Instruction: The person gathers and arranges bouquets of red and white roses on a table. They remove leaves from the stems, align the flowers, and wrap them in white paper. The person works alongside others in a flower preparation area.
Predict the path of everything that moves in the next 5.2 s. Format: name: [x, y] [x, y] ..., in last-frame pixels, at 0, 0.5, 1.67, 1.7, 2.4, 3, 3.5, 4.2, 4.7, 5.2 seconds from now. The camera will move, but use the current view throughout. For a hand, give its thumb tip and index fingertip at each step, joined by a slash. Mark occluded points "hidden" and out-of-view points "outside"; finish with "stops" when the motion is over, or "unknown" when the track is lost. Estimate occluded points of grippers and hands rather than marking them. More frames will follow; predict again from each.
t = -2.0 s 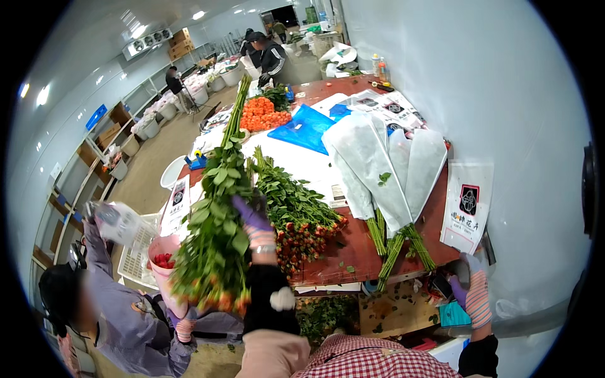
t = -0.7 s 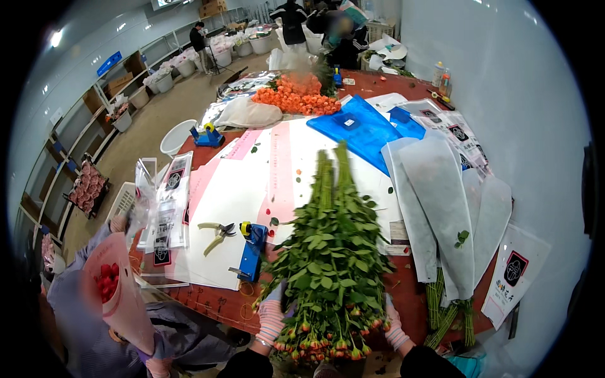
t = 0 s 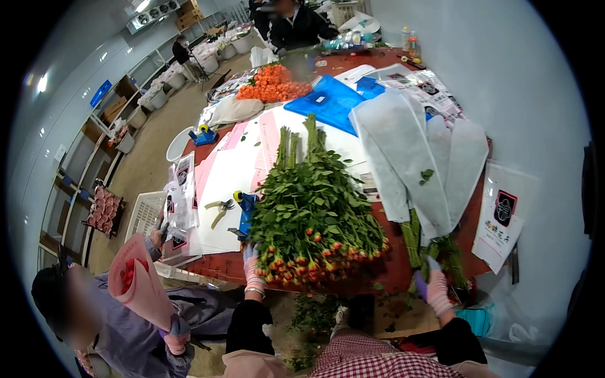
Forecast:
leafy bunch of red-orange roses: [418, 184] [409, 178] [363, 212] [360, 213] [361, 283] [295, 305] [326, 148] [410, 214] [416, 258] [420, 259]
white bouquet sleeve: [406, 161] [406, 161] [336, 175] [333, 176] [239, 200] hidden outside outside hidden hidden
left hand: [262, 258]/[260, 244] [304, 352]/[303, 345] [438, 320]/[425, 329] [435, 321]/[424, 331] [103, 242]/[109, 233] [232, 357]/[239, 356] unknown
right hand: [422, 274]/[431, 258] [439, 265]/[448, 258] [451, 339]/[455, 335] [451, 338]/[454, 335] [471, 351]/[477, 346] [450, 303]/[453, 293] [420, 271]/[413, 274] [420, 308]/[412, 309] [416, 363]/[418, 367] [410, 363]/[404, 365]

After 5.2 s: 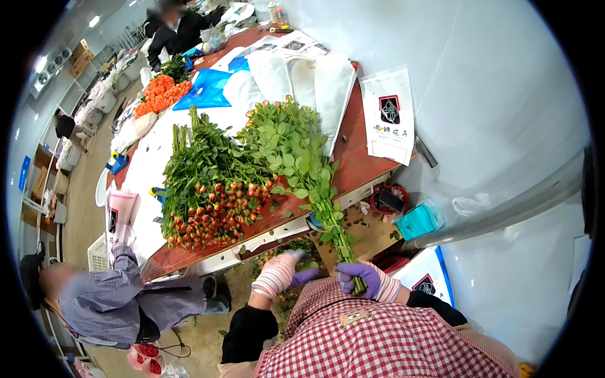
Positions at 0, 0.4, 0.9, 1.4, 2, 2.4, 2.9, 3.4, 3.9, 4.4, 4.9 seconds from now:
leafy bunch of red-orange roses: [304, 172] [300, 180] [300, 179] [301, 179] [305, 182] [305, 185] [279, 176] [278, 194] [271, 195] stops
left hand: [316, 267]/[305, 256] [314, 218]/[314, 225] [304, 239]/[302, 237] [291, 268]/[292, 259] [309, 287]/[311, 285] [328, 270]/[328, 271] [285, 269]/[282, 255] [305, 270]/[307, 264] [299, 252]/[286, 243] [284, 261]/[265, 237] [297, 273]/[295, 271]
right hand: [344, 270]/[339, 274] [327, 275]/[331, 284] [325, 278]/[325, 277] [324, 277]/[327, 278] [329, 277]/[330, 274] [336, 284]/[323, 288] [325, 288]/[335, 273] [328, 280]/[326, 282] [322, 293]/[328, 275] [321, 292]/[322, 276] [335, 285]/[339, 269]

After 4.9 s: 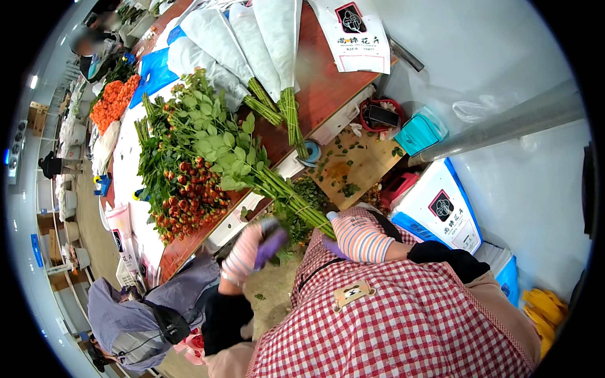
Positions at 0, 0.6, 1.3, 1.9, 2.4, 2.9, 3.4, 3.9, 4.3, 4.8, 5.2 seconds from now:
leafy bunch of red-orange roses: [236, 153] [234, 154] [240, 147] [244, 148] [244, 153] [266, 129] [265, 130] [260, 134] [265, 127] [258, 129] [259, 125]
left hand: [285, 234]/[284, 231] [281, 202]/[278, 202] [247, 175]/[255, 175] [268, 239]/[259, 230] [298, 206]/[297, 204] [273, 206]/[261, 195] [322, 194]/[325, 187] [298, 168]/[299, 173] [315, 232]/[305, 215] [317, 161]/[318, 165] [335, 205]/[335, 203]
right hand: [336, 232]/[336, 213] [332, 235]/[343, 224] [323, 229]/[326, 216] [341, 227]/[345, 235] [338, 244]/[329, 239] [367, 212]/[346, 220] [360, 210]/[361, 219] [344, 228]/[344, 226] [354, 216]/[356, 224] [358, 211]/[357, 214] [362, 212]/[353, 211]

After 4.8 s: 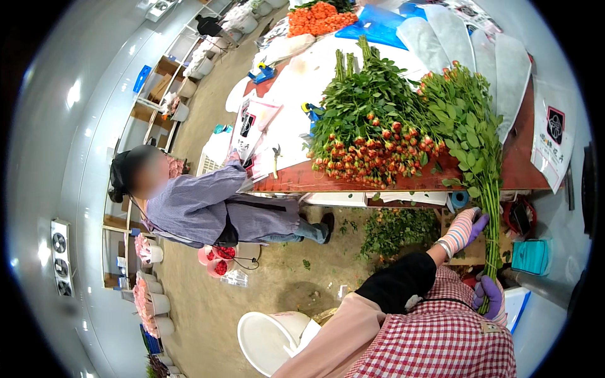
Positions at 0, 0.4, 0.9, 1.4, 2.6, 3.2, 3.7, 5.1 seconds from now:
leafy bunch of red-orange roses: [475, 156] [479, 154] [478, 154] [478, 156] [471, 159] [471, 160] [463, 158] [450, 156]
left hand: [486, 216]/[481, 219] [488, 261]/[486, 259] [476, 232]/[471, 225] [469, 247]/[469, 246] [446, 260]/[450, 249] [449, 266]/[452, 264] [462, 266]/[468, 252] [466, 204]/[470, 179]
right hand: [487, 278]/[483, 279] [491, 281]/[484, 274] [479, 279]/[474, 284] [476, 279]/[472, 278] [467, 279]/[469, 273] [464, 281]/[466, 270] [461, 283]/[480, 273] [470, 278]/[487, 264]

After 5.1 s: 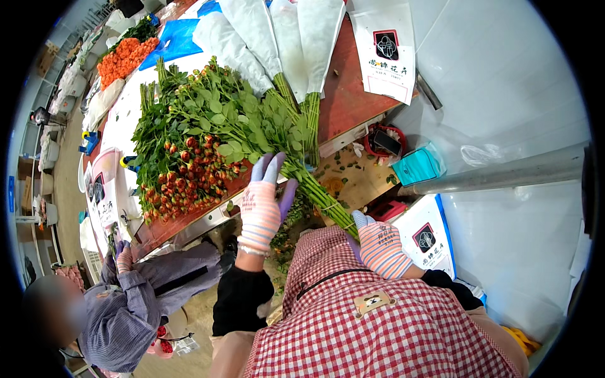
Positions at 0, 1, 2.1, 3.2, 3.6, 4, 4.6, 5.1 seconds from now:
leafy bunch of red-orange roses: [257, 140] [255, 143] [255, 140] [258, 149] [264, 127] [278, 138] [270, 137] [276, 132]
left hand: [289, 180]/[278, 154] [312, 199]/[309, 192] [311, 209]/[310, 210] [319, 238]/[325, 228] [315, 170]/[280, 135] [322, 235]/[320, 216] [310, 173]/[292, 173] [290, 243]/[277, 230]
right hand: [349, 237]/[360, 214] [347, 239]/[356, 214] [344, 241]/[357, 216] [345, 248]/[328, 235] [373, 256]/[371, 215] [358, 233]/[367, 205] [355, 239]/[359, 210] [365, 229]/[366, 205]

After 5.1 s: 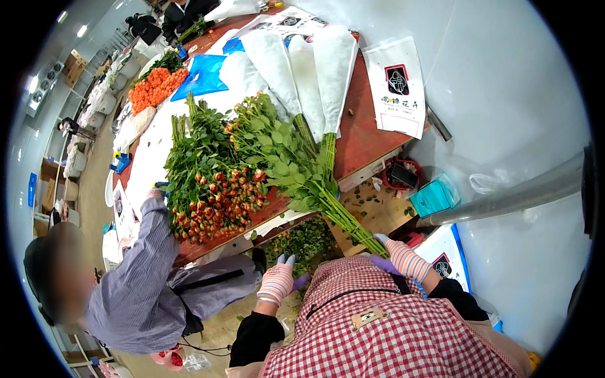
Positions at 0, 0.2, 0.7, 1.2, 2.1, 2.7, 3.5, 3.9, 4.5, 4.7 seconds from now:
leafy bunch of red-orange roses: [295, 170] [295, 169] [303, 156] [310, 153] [241, 211] [197, 214] [180, 163] stops
rose bouquet in white sleeve: [334, 90] [334, 90] [334, 90] [334, 90] [334, 90] [334, 90] [334, 90] [334, 90] [335, 86] [343, 78]
left hand: [304, 270]/[293, 258] [305, 265]/[294, 257] [289, 271]/[295, 261] [291, 276]/[294, 270] [239, 276]/[240, 237] [187, 256]/[180, 233] [296, 227]/[294, 220] [280, 250]/[278, 243] [282, 267]/[280, 263] [293, 263]/[290, 257]
right hand: [372, 259]/[375, 237] [369, 259]/[374, 235] [379, 249]/[391, 226] [387, 240]/[392, 225] [464, 157]/[465, 148] [365, 144]/[358, 110] [368, 183]/[366, 174] [335, 170]/[345, 164] [347, 142]/[346, 146] [357, 129]/[361, 134]

